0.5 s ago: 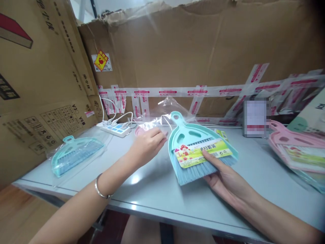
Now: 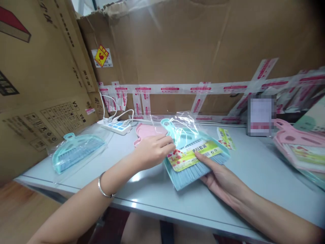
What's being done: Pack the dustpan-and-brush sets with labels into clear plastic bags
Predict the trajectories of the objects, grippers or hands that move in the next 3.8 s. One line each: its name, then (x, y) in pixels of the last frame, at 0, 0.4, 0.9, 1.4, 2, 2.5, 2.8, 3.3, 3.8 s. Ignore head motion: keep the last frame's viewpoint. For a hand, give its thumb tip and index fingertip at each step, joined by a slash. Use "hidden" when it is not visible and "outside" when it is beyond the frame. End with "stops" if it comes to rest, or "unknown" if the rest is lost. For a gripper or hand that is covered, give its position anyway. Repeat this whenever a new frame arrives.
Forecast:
teal dustpan-and-brush set with label: (193, 153) (193, 145) (187, 144) (179, 137) (179, 134) (182, 128) (184, 128) (182, 128) (178, 126)
clear plastic bag: (178, 131) (185, 131) (185, 139) (181, 138) (180, 137) (183, 131) (185, 131) (185, 130) (180, 128)
left hand: (169, 146)/(170, 150) (158, 128)/(159, 114) (182, 152)/(178, 141) (168, 145)/(169, 136) (173, 150)/(170, 128) (171, 151)/(170, 135) (170, 152)/(168, 137) (165, 136)/(165, 137) (162, 134)/(153, 117)
right hand: (194, 153)/(193, 145) (195, 148)/(196, 140) (187, 145)/(190, 138) (209, 148)/(214, 150) (190, 143)/(191, 145) (196, 138)/(195, 145) (199, 140)/(196, 136) (211, 161)/(209, 124) (195, 138)/(196, 136)

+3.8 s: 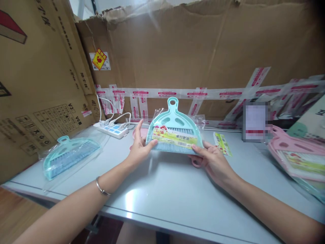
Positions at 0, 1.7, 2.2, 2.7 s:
teal dustpan-and-brush set with label: (174, 131) hidden outside outside
clear plastic bag: (176, 134) hidden outside outside
left hand: (158, 139)/(149, 122) (155, 132)/(153, 129) (151, 150)/(147, 138) (137, 133)/(134, 128)

